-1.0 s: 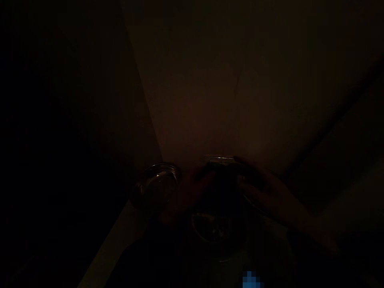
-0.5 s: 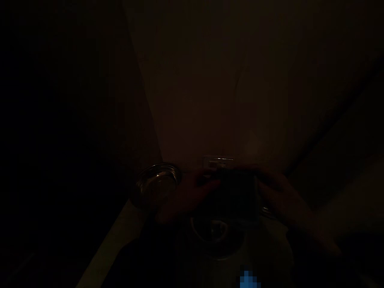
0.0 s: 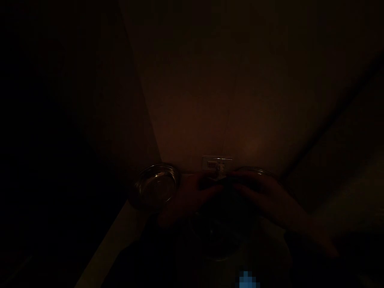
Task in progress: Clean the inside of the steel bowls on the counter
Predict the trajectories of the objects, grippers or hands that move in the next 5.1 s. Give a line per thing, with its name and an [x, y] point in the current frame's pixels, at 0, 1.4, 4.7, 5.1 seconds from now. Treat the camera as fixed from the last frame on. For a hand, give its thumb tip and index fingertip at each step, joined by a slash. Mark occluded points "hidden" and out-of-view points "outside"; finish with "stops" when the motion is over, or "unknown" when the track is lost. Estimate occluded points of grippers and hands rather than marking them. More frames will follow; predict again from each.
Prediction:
dark green cloth: [227, 204] [216, 196] hidden [225, 220]
left hand: [222, 184]/[218, 175] [218, 191]/[214, 174] [177, 206]/[184, 200] [178, 207]/[184, 202]
right hand: [234, 185]/[226, 174] [228, 195]/[214, 185] unknown

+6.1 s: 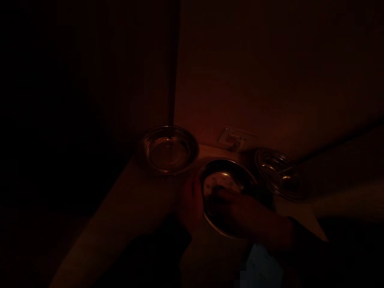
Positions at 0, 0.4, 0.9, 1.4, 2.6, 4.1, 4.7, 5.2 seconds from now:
dark green cloth: [240, 200] [240, 201] [239, 201] [244, 199] [243, 197] [248, 202] [246, 202] [252, 204]
round steel bowl: [230, 198] [231, 199] [230, 199] [233, 200] [232, 200] [234, 204] stops
left hand: [195, 176]/[202, 171] [196, 176]/[201, 171] [197, 177]/[201, 171] [200, 180]/[206, 169] [200, 176]/[206, 171] [204, 178]/[209, 172] stops
right hand: [219, 213]/[209, 213] [220, 210]/[209, 211] [221, 213]/[210, 211] [231, 218]/[219, 211] [228, 209]/[213, 199] [231, 214]/[214, 202] [227, 211]/[212, 202] [237, 226]/[218, 219]

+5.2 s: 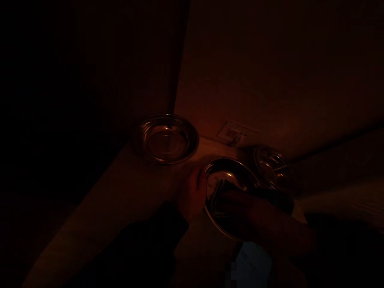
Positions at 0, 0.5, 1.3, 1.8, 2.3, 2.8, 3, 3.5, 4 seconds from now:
right hand: [232, 219]/[213, 211] [228, 220]/[213, 210] [220, 217]/[207, 212] [221, 213]/[202, 204] [220, 218]/[199, 210] [220, 217]/[199, 206] [213, 214]/[199, 205] [218, 208]/[205, 195] [218, 212]/[205, 207]

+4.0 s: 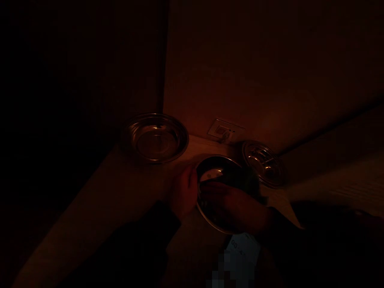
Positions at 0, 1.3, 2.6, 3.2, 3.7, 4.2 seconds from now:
dark green cloth: [234, 186] [232, 181] hidden [232, 180] stops
left hand: [194, 169]/[199, 166] [196, 166]/[199, 160] [199, 161]/[204, 156] [199, 161]/[204, 157] [199, 163]/[204, 156] [203, 160]/[203, 156]
right hand: [209, 207]/[197, 203] [208, 196]/[195, 196] unknown

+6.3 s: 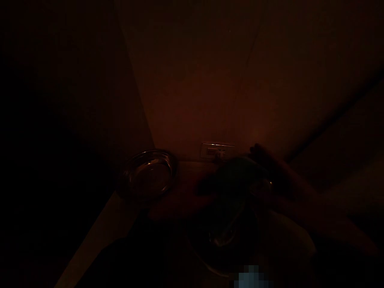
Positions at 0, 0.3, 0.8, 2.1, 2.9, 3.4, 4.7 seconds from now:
dark green cloth: [233, 188] [236, 191] [217, 183] [214, 203] [216, 218] [210, 219] [212, 213]
round steel bowl: [222, 235] [222, 235] hidden [221, 227] [221, 224] stops
left hand: [222, 195]/[225, 178] [225, 204]/[230, 186] unknown
right hand: [252, 187]/[254, 149] [248, 191]/[242, 162] [231, 216]/[209, 202] [223, 206]/[209, 198] [218, 233]/[204, 218] [209, 229]/[197, 218] [207, 223]/[193, 211]

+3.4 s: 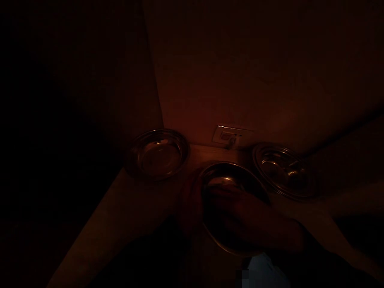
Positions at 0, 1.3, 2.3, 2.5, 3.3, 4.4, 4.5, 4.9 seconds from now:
right hand: [220, 214]/[207, 203] [218, 208]/[203, 195] [218, 223]/[205, 218] [219, 209]/[205, 196] [216, 212]/[205, 196] [213, 215]/[206, 192] [215, 220]/[205, 196] [219, 222]/[203, 209]

